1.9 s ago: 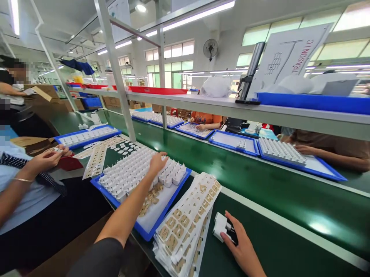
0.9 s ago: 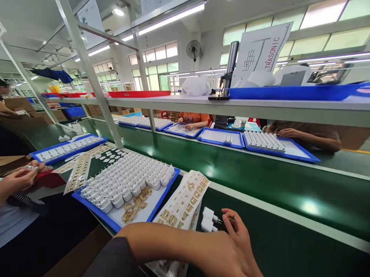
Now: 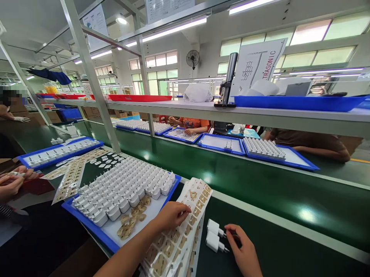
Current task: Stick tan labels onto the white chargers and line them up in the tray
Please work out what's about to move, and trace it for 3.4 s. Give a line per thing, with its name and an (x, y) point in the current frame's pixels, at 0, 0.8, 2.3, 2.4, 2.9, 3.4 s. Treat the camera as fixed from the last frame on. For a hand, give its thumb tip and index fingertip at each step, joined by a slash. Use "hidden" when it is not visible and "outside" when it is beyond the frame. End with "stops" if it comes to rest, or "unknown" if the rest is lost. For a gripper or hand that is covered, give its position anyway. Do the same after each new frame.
right hand: (228, 230)/(224, 230) (225, 232)/(223, 232) (224, 231)/(222, 233) (224, 231)/(222, 232) (226, 231)/(224, 230) (231, 231)/(231, 224)

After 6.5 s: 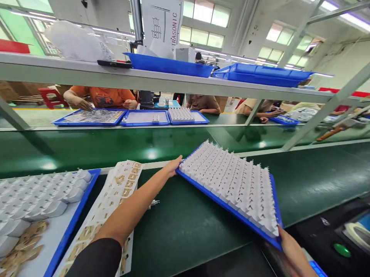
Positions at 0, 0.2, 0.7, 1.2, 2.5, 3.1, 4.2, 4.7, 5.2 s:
blue tray full of chargers: (231, 187) (251, 202) (226, 181) (203, 162) stops
sheet of tan labels: (107, 209) (107, 209) (107, 209) (107, 209) (102, 212) (107, 215) (111, 214) (104, 223) (96, 226)
left hand: (184, 155)/(187, 162) (202, 158)/(204, 162) (190, 142)/(192, 144) (13, 259)/(25, 245) (72, 257)/(76, 238) (77, 262)/(77, 241) (117, 189)/(114, 177) (109, 188)/(109, 175) (111, 184)/(109, 183)
right hand: (269, 222)/(264, 218) (291, 254)/(289, 246) unknown

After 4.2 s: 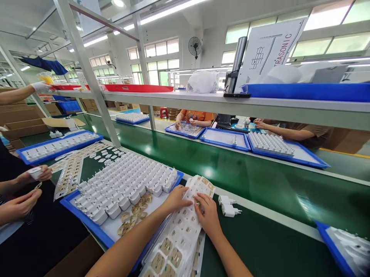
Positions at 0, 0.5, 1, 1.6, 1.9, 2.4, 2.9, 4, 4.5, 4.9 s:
white charger: hidden hidden hidden hidden hidden (163, 180) (212, 263) outside stops
sheet of tan labels: (182, 227) (176, 233) (174, 234) (175, 233) (175, 234) (178, 229) stops
tan label: hidden hidden hidden (204, 190) (201, 195) (218, 205) outside outside outside outside
left hand: (192, 205)/(190, 190) (187, 200)/(187, 186) (193, 200)/(190, 196) (191, 199)/(190, 193) (175, 186)/(176, 175) (167, 191)/(166, 185) (205, 257)/(204, 237) outside stops
right hand: (196, 204)/(192, 198) (194, 205)/(191, 196) (196, 202)/(192, 197) (209, 193)/(208, 192) (205, 194)/(206, 194) (225, 204)/(224, 204) outside outside outside outside

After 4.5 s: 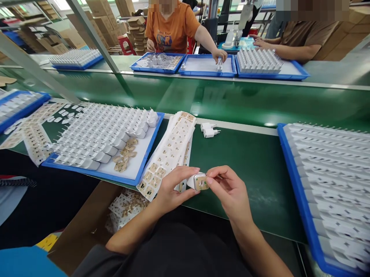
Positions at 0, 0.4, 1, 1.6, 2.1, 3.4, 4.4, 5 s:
white charger: (197, 182) (196, 181) (196, 179) (197, 182) (196, 175) (213, 138) stops
tan label: (201, 183) (199, 182) (198, 181) (199, 184) (198, 192) (224, 116) hidden hidden
left hand: (198, 190)/(200, 172) (198, 190)/(199, 171) (197, 187)/(194, 174) (198, 187)/(199, 179) (196, 183)/(195, 168) (176, 162)/(178, 155) (134, 159)/(135, 155) (137, 159)/(138, 154)
right hand: (208, 178)/(209, 178) (205, 177)/(207, 178) (203, 179)/(200, 173) (204, 178)/(203, 177) (206, 193)/(206, 195) (226, 112)/(227, 113) (140, 145)/(134, 141) (217, 145)/(207, 118)

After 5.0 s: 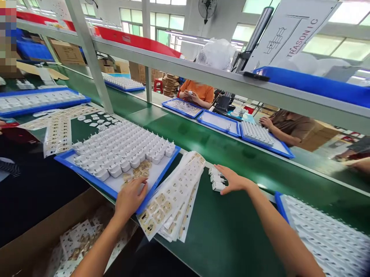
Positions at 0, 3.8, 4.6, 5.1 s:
white charger: (218, 185) hidden (227, 218) (225, 213)
right hand: (221, 194)/(214, 165) outside unknown

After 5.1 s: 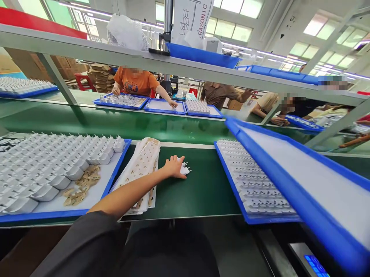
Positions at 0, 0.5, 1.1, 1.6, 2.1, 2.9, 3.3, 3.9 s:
white charger: (184, 170) (147, 152) (118, 161) (151, 160) (173, 150) (175, 152) (175, 151) (173, 147)
blue tray with white liner: hidden (256, 187) (190, 186) (188, 181) (191, 180) (185, 179) stops
left hand: (186, 180)/(184, 157) (152, 160)/(143, 141) (125, 166)/(114, 145) (155, 167)/(149, 145) (176, 156)/(169, 140) (176, 145)/(165, 138) (166, 145)/(163, 142) (163, 143)/(161, 141)

